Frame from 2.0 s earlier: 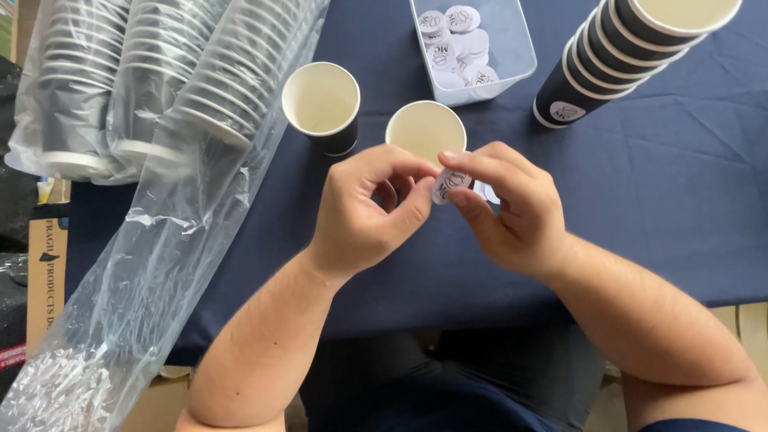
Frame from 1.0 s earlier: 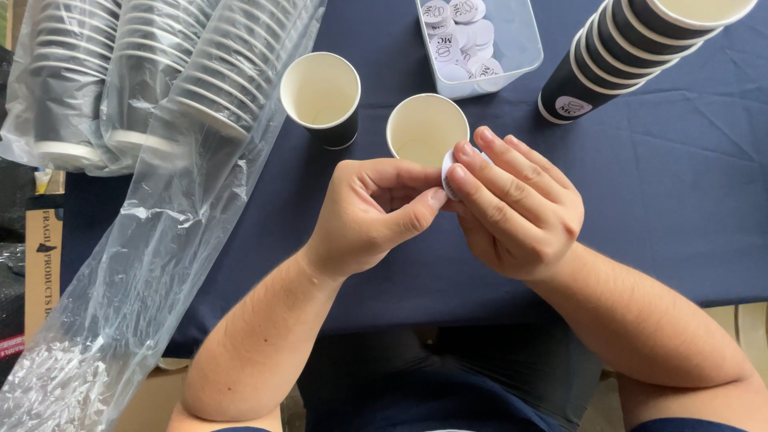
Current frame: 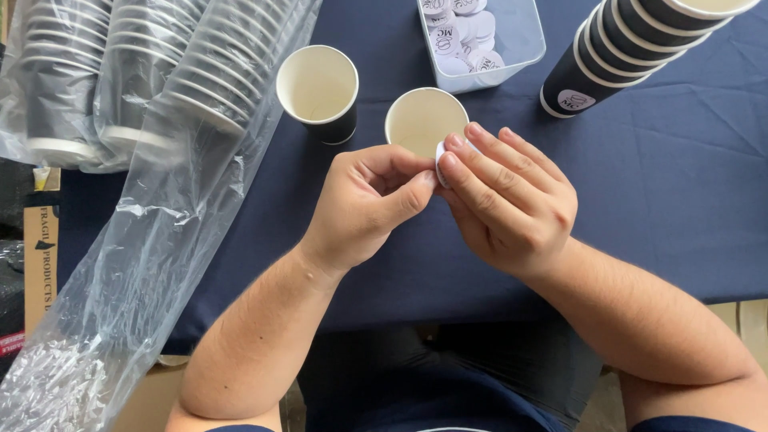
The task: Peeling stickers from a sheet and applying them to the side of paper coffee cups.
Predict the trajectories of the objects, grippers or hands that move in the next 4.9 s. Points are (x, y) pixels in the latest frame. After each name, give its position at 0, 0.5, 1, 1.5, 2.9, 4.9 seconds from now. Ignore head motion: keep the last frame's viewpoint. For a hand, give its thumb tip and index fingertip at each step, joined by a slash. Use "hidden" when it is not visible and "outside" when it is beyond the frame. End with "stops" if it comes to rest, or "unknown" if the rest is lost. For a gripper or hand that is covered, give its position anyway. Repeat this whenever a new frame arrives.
round white logo sticker: (443, 164) (445, 165) (442, 161) (443, 172) (458, 204) (461, 177)
left hand: (435, 178)/(444, 173) (436, 182)/(450, 170) (437, 176)/(441, 177) (440, 179)/(445, 177) (439, 191)/(448, 188) (431, 178)/(437, 173)
right hand: (449, 179)/(443, 161) (450, 178)/(445, 161) (445, 174)/(441, 159) (448, 184)/(445, 164) (464, 216)/(454, 193) (497, 221)/(520, 171)

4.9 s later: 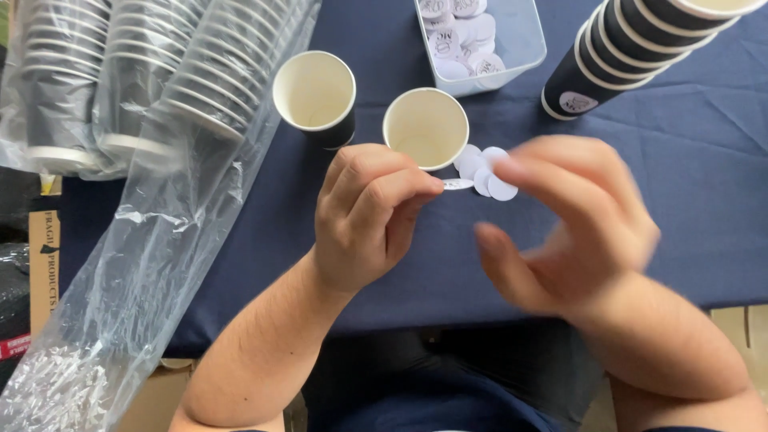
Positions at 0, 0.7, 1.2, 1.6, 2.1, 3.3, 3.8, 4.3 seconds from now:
round white logo sticker: (455, 185) (451, 161) (449, 163) (451, 169) (446, 174) stops
left hand: (424, 186)/(431, 181) (424, 155)/(438, 153) (429, 163)/(439, 166) (428, 180)/(436, 176) (435, 178)/(447, 173) (442, 186)/(447, 183) stops
right hand: (491, 230)/(515, 180) (456, 155)/(440, 133) (451, 161)/(444, 106) (457, 170)/(454, 115) (448, 171)/(434, 137) (436, 199)/(423, 144) stops

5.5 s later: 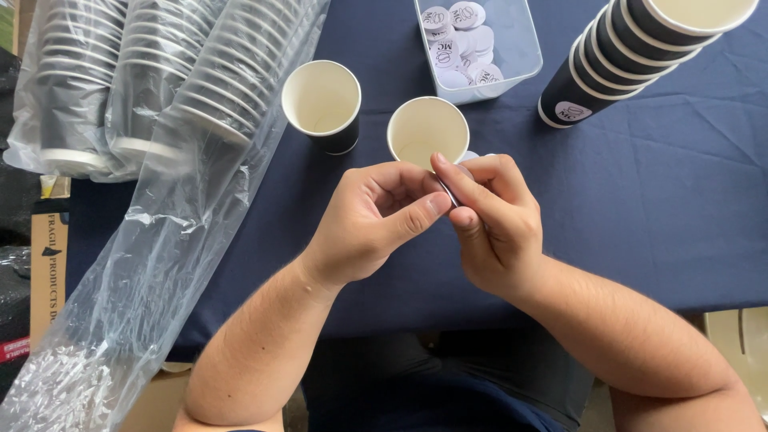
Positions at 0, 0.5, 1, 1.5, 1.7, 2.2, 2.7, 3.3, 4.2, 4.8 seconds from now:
black paper cup: (427, 134) (427, 134) (427, 134) (427, 134) (427, 134) (427, 134) (427, 134) (427, 134) (409, 160) (406, 158)
round white logo sticker: (449, 190) (451, 190) (453, 187) (447, 185) (439, 181) (447, 187) (447, 180) (460, 150) (444, 167) (434, 178)
round white sticker backing: hidden hidden hidden hidden (446, 174) (525, 160) (468, 157) stops
left hand: (450, 198)/(454, 197) (450, 197)/(454, 197) (450, 200)/(454, 194) (447, 200)/(451, 197) (437, 200)/(440, 198) (426, 202)/(423, 202) (425, 189)/(418, 195) (440, 187)/(395, 95) (398, 151)/(405, 113) (346, 127)/(428, 119)
right hand: (459, 209)/(437, 153) (463, 209)/(441, 152) (452, 212)/(440, 157) (441, 205)/(436, 160) (445, 195)/(451, 170) (511, 153)/(515, 153) (478, 174)/(479, 179) (468, 164)/(469, 159) (448, 190)/(451, 175) (440, 201)/(470, 186)

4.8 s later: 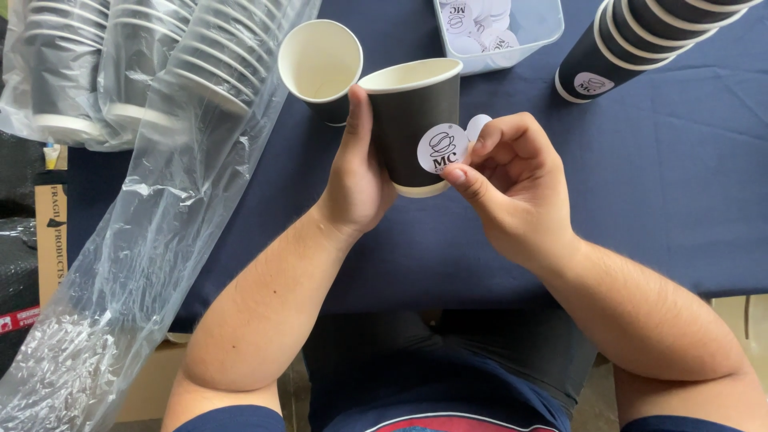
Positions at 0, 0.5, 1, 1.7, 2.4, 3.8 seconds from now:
black paper cup: (414, 126) (415, 120) (419, 117) (419, 118) (421, 117) (429, 120)
round white logo sticker: (443, 149) (439, 154) (444, 149) (448, 148) (451, 147) (455, 161)
left hand: (351, 90)/(439, 84) (363, 95)/(422, 57) (364, 87)/(427, 61) (365, 109)/(418, 66) (365, 106)/(432, 73) (373, 115)/(420, 74)
right hand: (449, 174)/(482, 158) (446, 178)/(481, 167) (451, 172)/(483, 166) (454, 171)/(486, 169) (456, 171)/(489, 171) (449, 172)/(485, 179)

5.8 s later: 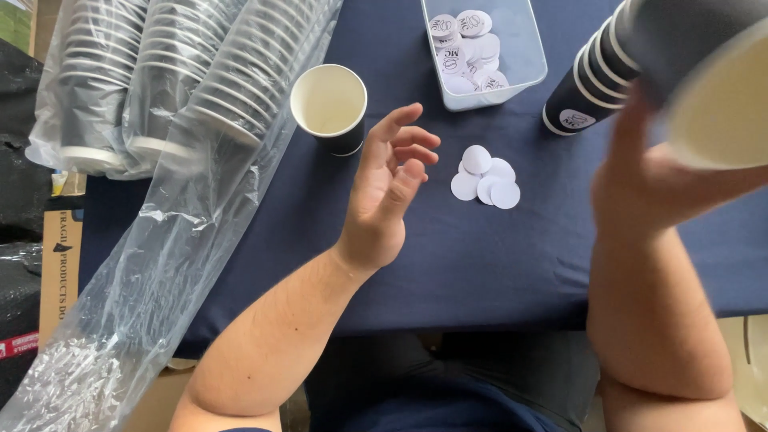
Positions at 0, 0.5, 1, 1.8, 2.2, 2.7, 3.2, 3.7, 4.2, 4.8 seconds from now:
black paper cup: (708, 78) (722, 11) (711, 4) stops
black paper cup: (330, 108) (330, 108) (330, 108) (330, 108) (330, 108) (330, 108) (330, 108) (398, 138) (404, 131) (425, 133)
round white logo sticker: hidden hidden hidden hidden (466, 128) (468, 110) (473, 93) (485, 134) (477, 149) (472, 143)
clear plastic sticker container: (484, 49) (484, 49) (484, 49) (479, 60) (476, 64) (480, 58) stops
left hand: (415, 165)/(418, 113) (442, 182)/(443, 139) (415, 167)/(410, 128) (427, 170)/(425, 133) (427, 170)/(425, 133) (410, 158)/(403, 121) (362, 122)/(272, 72) (421, 144)/(365, 83) (429, 152)/(375, 84) (453, 180)/(401, 85)
right hand: (637, 95)/outside (696, 21)/outside (588, 109)/(609, 85) (445, 143)/(474, 132) (441, 150)/(470, 144) (450, 134)/(469, 122) (466, 117)/(475, 102) (502, 120)/(495, 150) (488, 135)/(489, 160) (486, 143)/(477, 146)

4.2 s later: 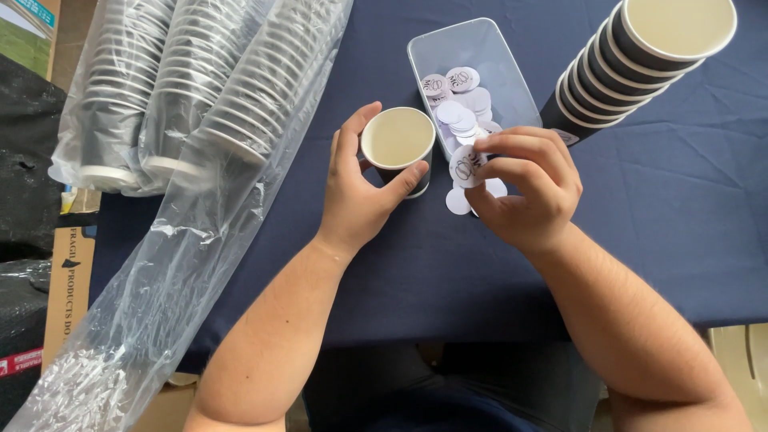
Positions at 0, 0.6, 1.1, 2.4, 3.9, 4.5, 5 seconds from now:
black paper cup: (400, 150) (417, 151) stops
round white logo sticker: (468, 166) (463, 161) (453, 172) (440, 177) (437, 174) stops
left hand: (424, 169)/(374, 108) (447, 195)/(398, 109) (441, 193)/(432, 168) (435, 195)/(434, 191) (439, 194)/(436, 188) (439, 192)/(439, 187) (438, 188)/(436, 182)
right hand: (477, 154)/(479, 175) (477, 161)/(467, 163) (461, 175)/(456, 178) (435, 192)/(433, 191) (438, 190)/(438, 184) stops

